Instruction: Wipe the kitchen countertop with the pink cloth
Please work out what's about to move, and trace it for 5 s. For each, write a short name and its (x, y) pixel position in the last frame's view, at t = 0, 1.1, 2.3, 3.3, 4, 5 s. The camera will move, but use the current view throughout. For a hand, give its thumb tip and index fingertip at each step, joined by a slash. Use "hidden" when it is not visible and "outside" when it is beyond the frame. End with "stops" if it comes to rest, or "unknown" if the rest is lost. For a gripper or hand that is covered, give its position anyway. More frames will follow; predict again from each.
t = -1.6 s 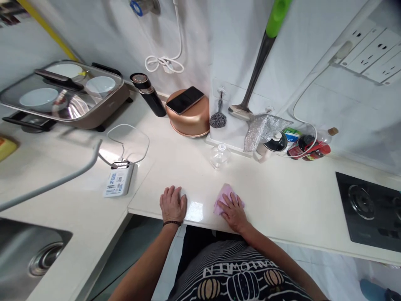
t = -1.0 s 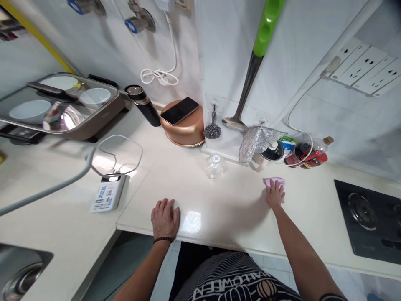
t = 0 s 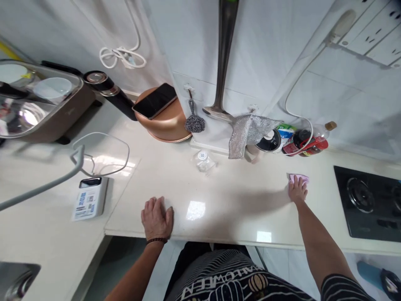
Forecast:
pink cloth: (298, 180) (226, 218) (247, 197) (204, 214) (259, 221) (236, 214)
left hand: (170, 207)/(161, 197) (172, 209)/(166, 198) (170, 207)/(164, 196) (170, 208)/(168, 197) (158, 212)/(162, 200) (153, 210)/(153, 200)
right hand: (292, 181)/(296, 176) (219, 233)/(219, 218) (241, 208)/(240, 196) (196, 232)/(193, 216) (247, 227)/(254, 214) (232, 230)/(226, 219)

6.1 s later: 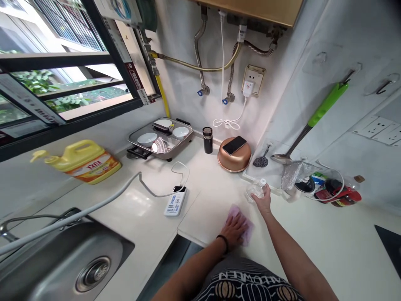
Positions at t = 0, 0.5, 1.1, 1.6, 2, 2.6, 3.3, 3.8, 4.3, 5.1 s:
pink cloth: (240, 224) (209, 207) (208, 206) (242, 212) (206, 188) (264, 212) (232, 180) (200, 165) (200, 179) (203, 194)
clear plastic bottle: (255, 191) (254, 217) (267, 214) (298, 221) stops
left hand: (244, 240)/(249, 226) (214, 215)/(215, 205) (214, 213)/(218, 205) (243, 220)/(251, 216) (212, 190)/(211, 183) (266, 221)/(271, 216) (235, 186)/(237, 179) (207, 167)/(204, 162) (207, 182)/(204, 175) (208, 200)/(207, 190)
right hand: (252, 193)/(265, 182) (259, 227)/(254, 206) (269, 224)/(270, 204) (295, 225)/(313, 221) (280, 259)/(284, 246) (282, 264)/(285, 248) (279, 264)/(281, 252) (277, 266)/(279, 255) (277, 266)/(280, 251) (282, 265)/(287, 250)

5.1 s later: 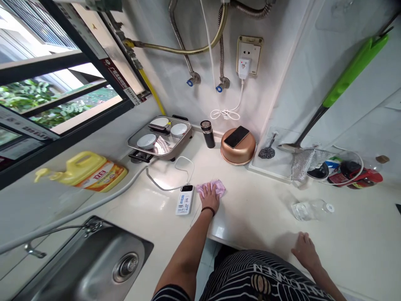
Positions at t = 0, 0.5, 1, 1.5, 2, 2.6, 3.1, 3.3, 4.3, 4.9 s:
pink cloth: (211, 189) (223, 226) (245, 213) (227, 198) (276, 205) (226, 175) (259, 215) (259, 220) (275, 237) (222, 188)
left hand: (217, 195)/(215, 185) (221, 239)/(230, 224) (245, 223)/(252, 213) (229, 209)/(232, 197) (275, 215)/(282, 208) (230, 181)/(229, 173) (261, 229)/(265, 217) (258, 234)/(265, 222) (275, 254)/(283, 245) (228, 195)/(228, 186)

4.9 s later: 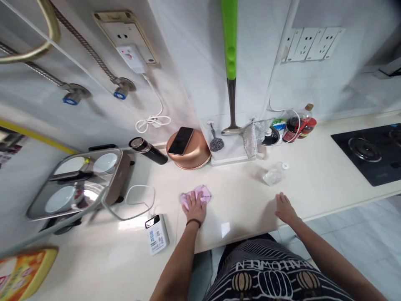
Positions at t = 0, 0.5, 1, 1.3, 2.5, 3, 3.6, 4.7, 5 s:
pink cloth: (195, 197) (211, 218) (208, 220) (207, 220) (242, 180) (192, 187) (233, 176) (196, 194) (251, 209)
clear plastic bottle: (275, 174) (275, 174) (262, 174) (247, 198) (281, 185) (263, 167) (261, 162) stops
left hand: (203, 201)/(201, 192) (216, 227)/(216, 214) (215, 224)/(212, 213) (213, 224)/(211, 213) (244, 186)/(245, 176) (199, 188)/(194, 182) (239, 181)/(236, 172) (205, 196)/(200, 188) (255, 220)/(255, 203)
right hand: (277, 212)/(276, 195) (275, 196)/(284, 182) (261, 182)/(264, 166) (253, 201)/(244, 188) (278, 191)/(286, 182) (260, 174)/(267, 163) (284, 201)/(284, 189) (288, 212)/(289, 199) unknown

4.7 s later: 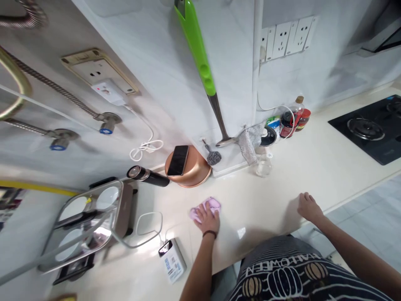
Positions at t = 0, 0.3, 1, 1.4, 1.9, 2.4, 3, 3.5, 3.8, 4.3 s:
pink cloth: (206, 209) (264, 213) (213, 242) (258, 216) (254, 217) (302, 190) (255, 202) (308, 200) (286, 189) (288, 160)
white power bank: (172, 260) (172, 260) (172, 260) (172, 260) hidden hidden (211, 223) (218, 222) (224, 222) (237, 220)
left hand: (215, 209)/(208, 202) (270, 224)/(266, 206) (223, 245)/(216, 232) (268, 229)/(262, 211) unknown

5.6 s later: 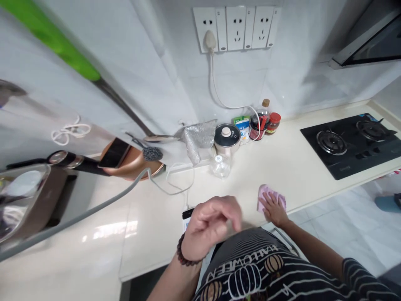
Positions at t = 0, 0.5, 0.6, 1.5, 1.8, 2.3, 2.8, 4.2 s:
pink cloth: (271, 201) (275, 196) (277, 197) (271, 174) (259, 151) (295, 150) (253, 160) (292, 163)
right hand: (265, 209)/(258, 199) (269, 203)/(266, 191) (269, 203)/(266, 191) (268, 184)/(260, 176) (255, 158)/(250, 152) (287, 149)/(287, 144) (253, 167)/(245, 162) (288, 168)/(285, 162)

